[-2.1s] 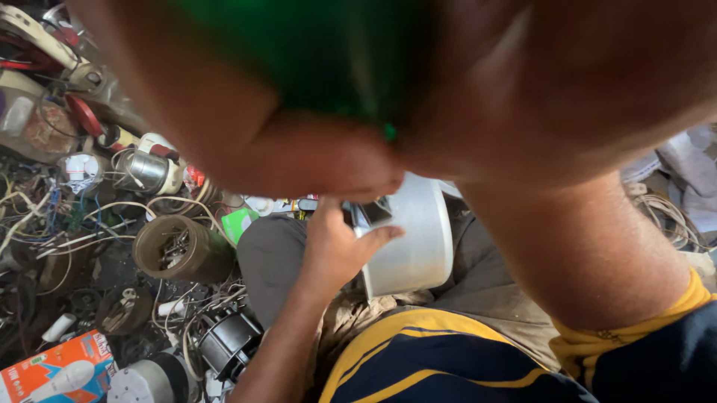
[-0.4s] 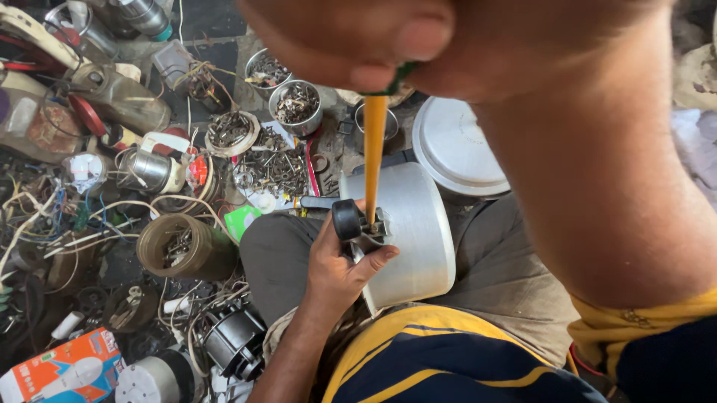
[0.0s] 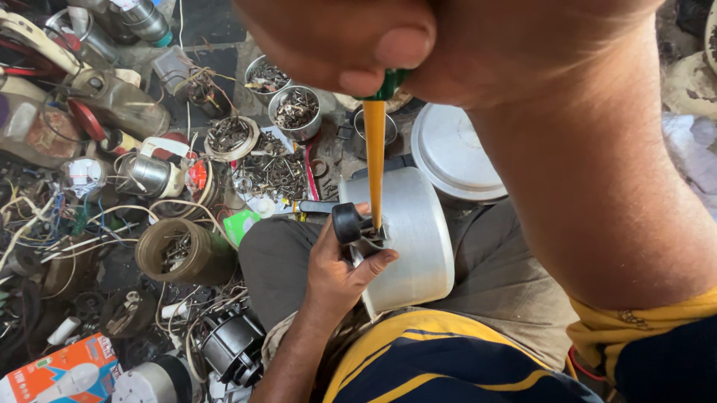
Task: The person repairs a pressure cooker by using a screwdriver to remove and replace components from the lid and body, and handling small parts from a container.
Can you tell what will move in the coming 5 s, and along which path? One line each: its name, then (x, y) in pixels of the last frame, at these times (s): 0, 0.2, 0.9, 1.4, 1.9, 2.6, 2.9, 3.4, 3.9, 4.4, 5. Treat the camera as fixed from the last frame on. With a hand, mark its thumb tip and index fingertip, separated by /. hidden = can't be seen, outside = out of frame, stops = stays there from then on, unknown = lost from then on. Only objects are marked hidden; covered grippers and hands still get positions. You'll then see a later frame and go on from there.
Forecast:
yellow screwdriver with green handle: (375, 118) (376, 120) (350, 161) (339, 129) (362, 91) (359, 71) (408, 100) (430, 65) (437, 78) (411, 75) (428, 96)
black cooker handle: (352, 227) (350, 226) (334, 208) (342, 206) (355, 203) (360, 198) (378, 205) (382, 203) (385, 200) (386, 200) (374, 211)
left hand: (397, 256)/(369, 211) (396, 256)/(369, 211) (383, 239)/(351, 203) (383, 239)/(355, 211) (388, 237)/(363, 203) (396, 228)/(367, 197) (406, 244)/(373, 196) stops
right hand: (488, 21)/(416, 51) (464, 35)/(406, 56) (321, 95)/(350, 73) (309, 88)/(336, 63) (370, 93)/(393, 72) (359, 60)/(377, 37) (395, 52)/(412, 28) (394, 16)/outside (370, 44)/(380, 14) (372, 146)/(378, 100) (383, 187)/(376, 145)

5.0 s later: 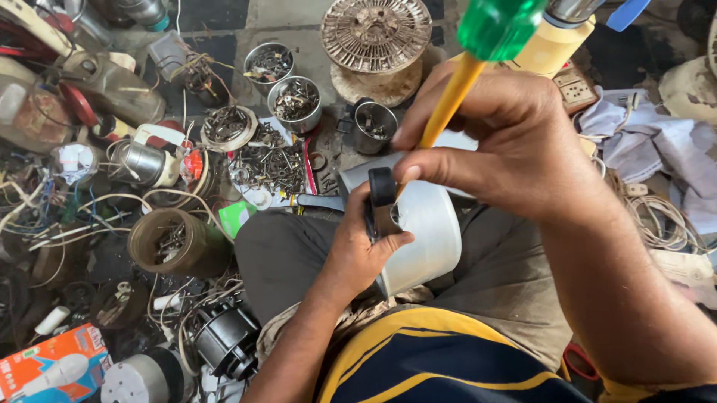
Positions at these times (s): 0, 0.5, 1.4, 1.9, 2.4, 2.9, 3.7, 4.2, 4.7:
yellow screwdriver with green handle: (462, 81) (450, 83) (588, 60) (541, 40) (383, 47) (355, 79) (310, 115) (302, 124) (300, 135)
aluminium pressure cooker body: (412, 233) (412, 232) (410, 226) (405, 213) (416, 231) stops
black cooker handle: (381, 201) (366, 203) (356, 203) (401, 245) (482, 315) (482, 313) (360, 325) (378, 318) (378, 318)
small handle screw: hidden hidden (418, 181) (414, 156) (311, 186) (288, 208) (265, 250) (290, 255) hidden
left hand: (412, 237)/(382, 187) (413, 240)/(381, 189) (412, 235)/(381, 189) (406, 259)/(390, 207) (403, 292)/(399, 246) (422, 293)/(380, 241) (297, 362)/(295, 299) (269, 246)/(296, 237) (259, 247)/(276, 239)
right hand: (408, 174)/(402, 130) (415, 167)/(401, 133) (593, 56)/(596, 33) (572, 20)/(578, 10) (408, 67)/(411, 42) (385, 91)/(383, 72) (335, 139)/(331, 118) (331, 145)/(328, 126) (337, 135)/(339, 120)

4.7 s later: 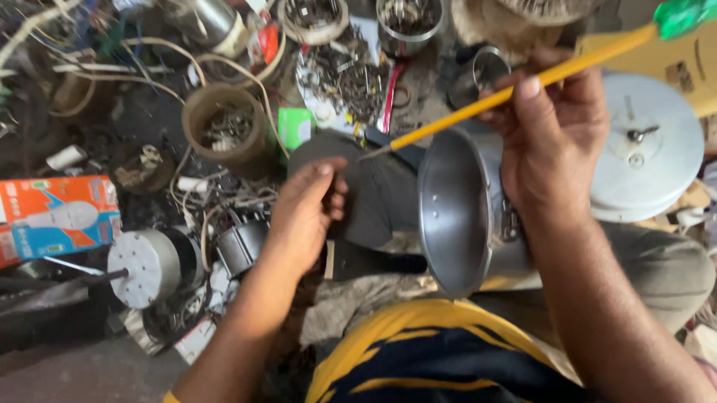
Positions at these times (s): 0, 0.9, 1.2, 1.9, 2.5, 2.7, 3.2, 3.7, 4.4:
yellow screwdriver with green handle: (555, 76) (554, 66) (563, 61) (607, 81) (512, 110) (486, 118) (430, 135) stops
aluminium pressure cooker body: (476, 210) (476, 210) (476, 210) (476, 210) (505, 242) (495, 237) (499, 243) (494, 230) (474, 194)
left hand: (330, 168)/(348, 164) (408, 251)/(407, 244) (403, 252)/(403, 247) (417, 203)/(410, 194) (476, 162)/(468, 161) (473, 165)/(467, 164) (486, 169)/(488, 169) (435, 148)/(439, 134) (133, 107)/(128, 98)
right hand: (529, 84)/(538, 64) (537, 103)/(544, 73) (543, 101)/(550, 74) (609, 95)/(624, 71) (676, 176)/(687, 167) (650, 257)/(661, 249) (570, 214)/(579, 187) (496, 147)/(493, 139) (449, 106)/(456, 108)

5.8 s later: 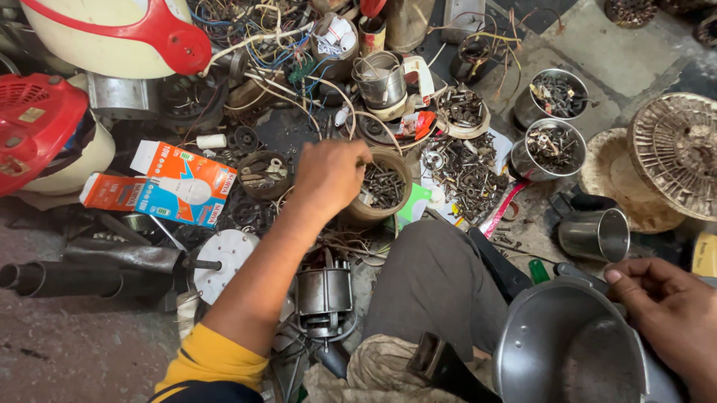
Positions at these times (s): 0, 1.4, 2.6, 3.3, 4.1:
aluminium pressure cooker body: (583, 353) outside (587, 397) (582, 355) (582, 355)
small handle screw: hidden (617, 297) hidden hidden (654, 293)
left hand: (362, 168)/(367, 164) (516, 214)/(519, 202) (583, 235)/(592, 226) (636, 288)/(636, 266) (375, 156)/(381, 150)
right hand: (612, 273)/(611, 273) (624, 295)/(620, 293) (660, 295)/(655, 290) (683, 282)/(670, 287) (675, 278)/(666, 286)

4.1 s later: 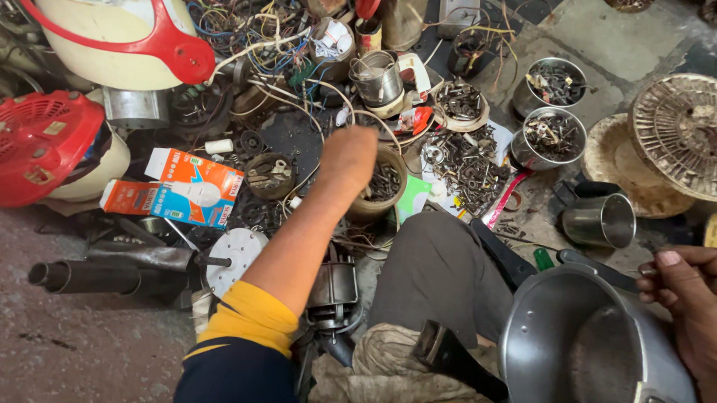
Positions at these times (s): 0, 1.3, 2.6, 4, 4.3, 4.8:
brown plastic jar of screws: (378, 186) (378, 186) (378, 186) (371, 210) (373, 201) (374, 199)
left hand: (364, 150)/(370, 144) (385, 182)/(382, 181) (373, 195)/(395, 141) (371, 180)/(376, 164) (369, 179)/(371, 165) (356, 184)/(372, 157)

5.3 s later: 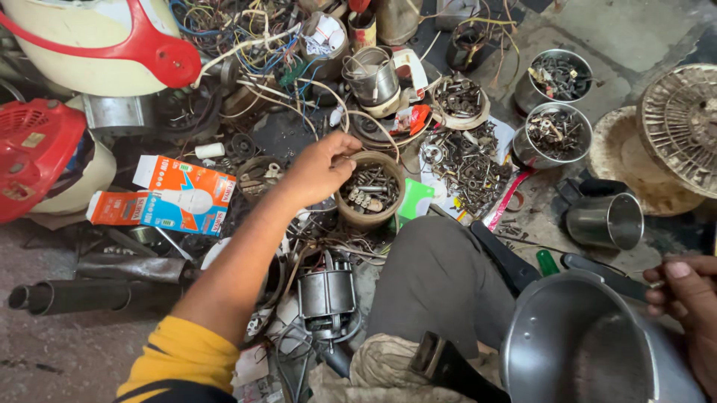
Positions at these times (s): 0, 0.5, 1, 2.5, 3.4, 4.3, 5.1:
left hand: (354, 164)/(357, 146) (366, 198)/(377, 192) (360, 193)/(368, 172) (357, 190)/(360, 186) (377, 173)/(375, 180) (368, 172)/(367, 176) (398, 199)/(387, 189)
right hand: (680, 267)/(669, 266) (675, 265)/(666, 263) (675, 268)/(665, 267) (675, 269)/(660, 270) (674, 281)/(667, 279) (680, 294)/(671, 293) (677, 294)/(668, 291)

